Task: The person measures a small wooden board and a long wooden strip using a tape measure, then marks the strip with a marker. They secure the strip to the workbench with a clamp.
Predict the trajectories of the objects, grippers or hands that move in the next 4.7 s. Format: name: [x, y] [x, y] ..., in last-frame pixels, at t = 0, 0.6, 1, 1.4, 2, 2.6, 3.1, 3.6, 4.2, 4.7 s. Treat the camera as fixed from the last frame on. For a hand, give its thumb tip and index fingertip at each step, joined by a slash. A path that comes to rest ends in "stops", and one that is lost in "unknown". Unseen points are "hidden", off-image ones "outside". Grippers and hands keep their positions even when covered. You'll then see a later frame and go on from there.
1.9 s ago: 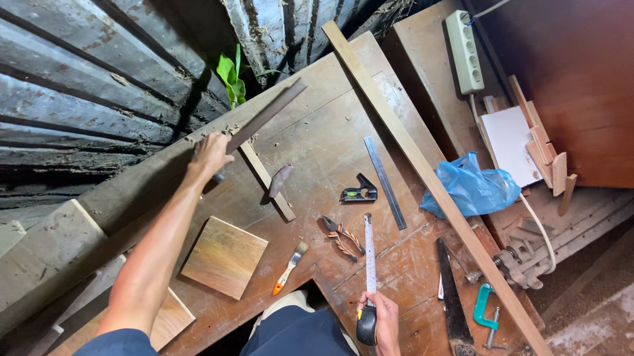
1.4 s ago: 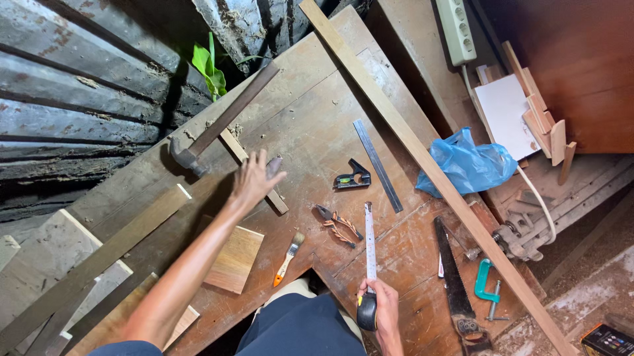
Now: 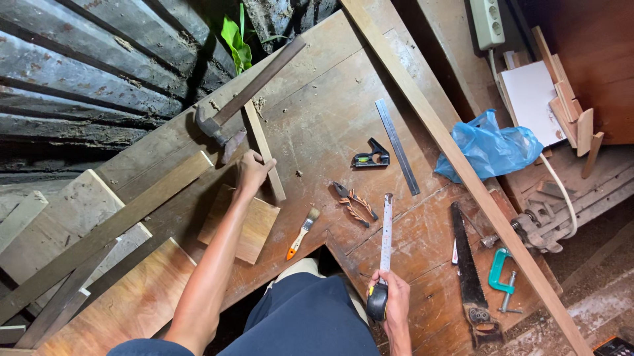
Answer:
black and yellow tape measure: [377, 300] [378, 301] [364, 289] [368, 291] [374, 290] [393, 299] [388, 304] [380, 312] outside outside
orange-handled pliers: [353, 203] [347, 194] [259, 149] [242, 159] [242, 159] [242, 159] [242, 159] hidden hidden hidden
black combination square head: [371, 156] [371, 156] [371, 156] [371, 156] [282, 142] [229, 168] stops
steel ruler: [397, 147] [397, 147] [397, 147] [397, 147] [397, 147] [410, 139] [383, 145] [290, 135] [253, 149] [253, 149]
left hand: [276, 160]/[259, 158] [335, 191]/[342, 179] [263, 165]/[250, 154] [331, 168]/[320, 142] [288, 163]/[289, 147] [382, 150]/[391, 139] [378, 146]/[380, 142] [282, 142]/[279, 142] [419, 282]/[411, 274] [500, 271]/[485, 258]
right hand: [383, 272]/[374, 276] [384, 273]/[374, 279] [368, 260]/[357, 268] [374, 261]/[364, 267] [381, 260]/[371, 265] [402, 272]/[391, 277] [399, 278]/[387, 282] [389, 285]/[376, 291] [425, 354]/outside outside

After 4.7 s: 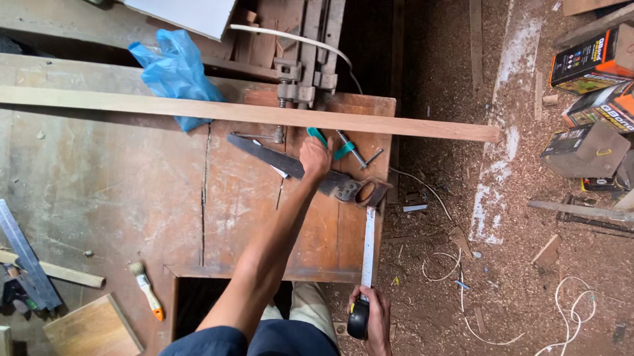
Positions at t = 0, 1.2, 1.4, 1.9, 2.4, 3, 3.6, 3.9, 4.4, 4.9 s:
black and yellow tape measure: [359, 318] [359, 306] [354, 316] [348, 313] [342, 301] [339, 300] [325, 283] [309, 267] [301, 258] [294, 263]
long wooden strip: [233, 112] [261, 121] [250, 126] [207, 180] [198, 177] [201, 178] [215, 173] stops
left hand: [333, 138]/[316, 141] [197, 116]/[195, 117] [198, 126]/[194, 126] [213, 190]/[206, 185] [222, 189]/[217, 188] [226, 196]/[215, 201] [333, 274]/[323, 253] [321, 260]/[318, 252] [312, 259]/[310, 256] [314, 260]/[306, 263]
right hand: [364, 287]/[355, 294] [355, 285]/[350, 292] [356, 288]/[348, 295] [351, 284]/[342, 291] [347, 274]/[337, 280] [341, 271]/[332, 280] [342, 263]/[331, 266] [328, 263]/[320, 255] [331, 262]/[324, 259] [365, 268]/[358, 265]

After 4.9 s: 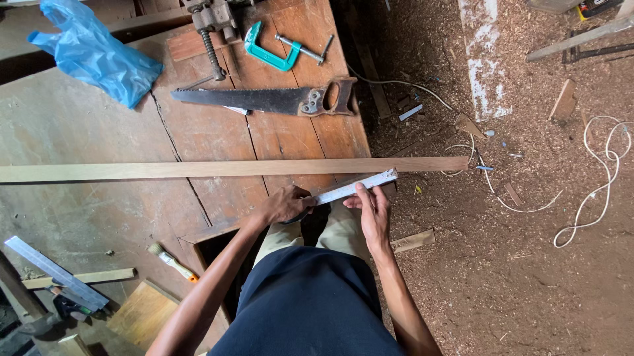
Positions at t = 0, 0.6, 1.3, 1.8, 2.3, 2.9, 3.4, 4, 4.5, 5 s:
black and yellow tape measure: [292, 210] [313, 203] [335, 189] [368, 169] [368, 160] [368, 157] [368, 157] [363, 152] [367, 153] [369, 155]
left hand: [312, 201]/[308, 208] [332, 195]/[326, 197] [347, 186]/[336, 189] [378, 165]/[365, 171] [376, 159]/[366, 164] [379, 153]/[364, 153] [377, 152]/[367, 149] [382, 152]/[359, 140] [383, 153]/[359, 134] [382, 153]/[358, 142]
right hand: [360, 185]/[355, 187] [379, 180]/[373, 184] [417, 174]/[416, 170] [445, 163]/[444, 159] [442, 157]/[441, 153] stops

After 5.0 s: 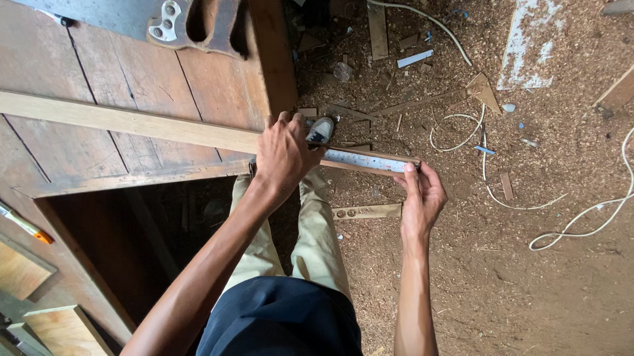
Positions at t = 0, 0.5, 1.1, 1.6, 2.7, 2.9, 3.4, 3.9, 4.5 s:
black and yellow tape measure: [304, 150] [304, 149] [305, 147] [305, 146] [308, 147] [309, 146] [308, 151] [318, 163] hidden
white whiteboard marker: [54, 18] [54, 18] [54, 18] [54, 18] [54, 18] [54, 18] [54, 18] [54, 18] [74, 44]
left hand: [325, 150]/[293, 125] [320, 148]/[294, 132] [324, 149]/[292, 124] [319, 143]/[297, 129] [324, 143]/[301, 130] [327, 140]/[301, 129] [324, 145]/[295, 130] [303, 140]/[312, 136] [357, 153]/[339, 135]
right hand: [411, 167]/[413, 159] [413, 164]/[414, 160] [413, 163]/[413, 159] [413, 162]/[415, 158] [416, 161]/[418, 156] [417, 161]/[417, 155] [413, 159]/[441, 151] [43, 110]/[54, 107] [9, 86]/[14, 75]

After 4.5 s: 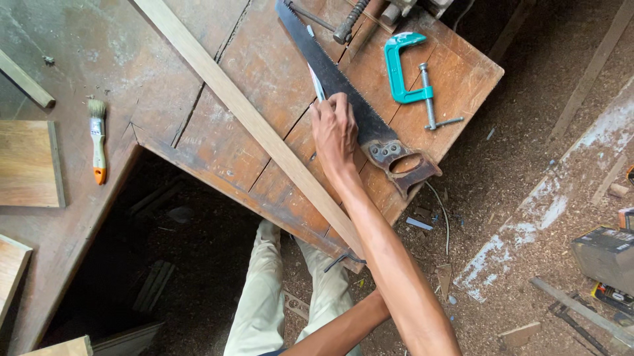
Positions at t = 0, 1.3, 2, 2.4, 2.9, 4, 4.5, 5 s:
black and yellow tape measure: hidden [446, 318] [447, 318] [448, 319] [402, 272] [423, 261] [424, 262] [417, 259]
white whiteboard marker: [317, 84] [394, 168] [363, 132] [352, 128] [461, 305] [419, 300] [418, 298] [439, 354]
black marker cap: hidden hidden hidden [356, 107] [376, 161] stops
left hand: [418, 283]/[412, 263] [405, 264]/[401, 248] [411, 269]/[405, 251] [410, 271]/[404, 253] [411, 281]/[401, 242] [429, 267]/[427, 250] stops
right hand: [312, 108]/[320, 106] [416, 189]/[401, 182] [387, 156]/[378, 163] [383, 155]/[374, 146] [478, 293]/[474, 291] [443, 274]/[442, 288] [447, 275]/[445, 287] [468, 335]/[462, 336]

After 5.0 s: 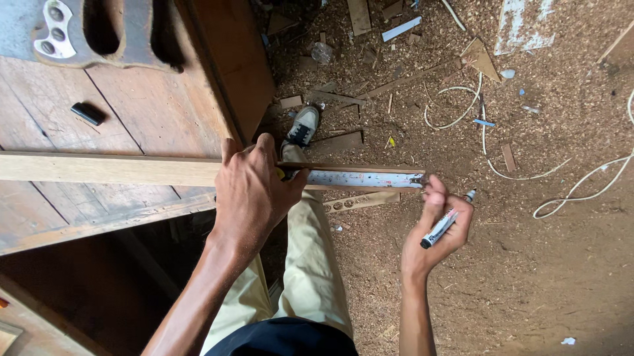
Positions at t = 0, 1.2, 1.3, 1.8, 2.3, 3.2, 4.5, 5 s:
black and yellow tape measure: [282, 174] [285, 174] [285, 174] [286, 171] [289, 170] [296, 173] stops
white whiteboard marker: [446, 221] [455, 209] [453, 209] [453, 207] [417, 201] [404, 199] [412, 212] [383, 179]
right hand: [441, 194]/[439, 198] [428, 175]/[444, 199] [429, 176]/[444, 199] [428, 177]/[445, 193] [363, 174]/[411, 189] [347, 174]/[397, 189] [416, 192]/[407, 175] [342, 154]/[349, 174]

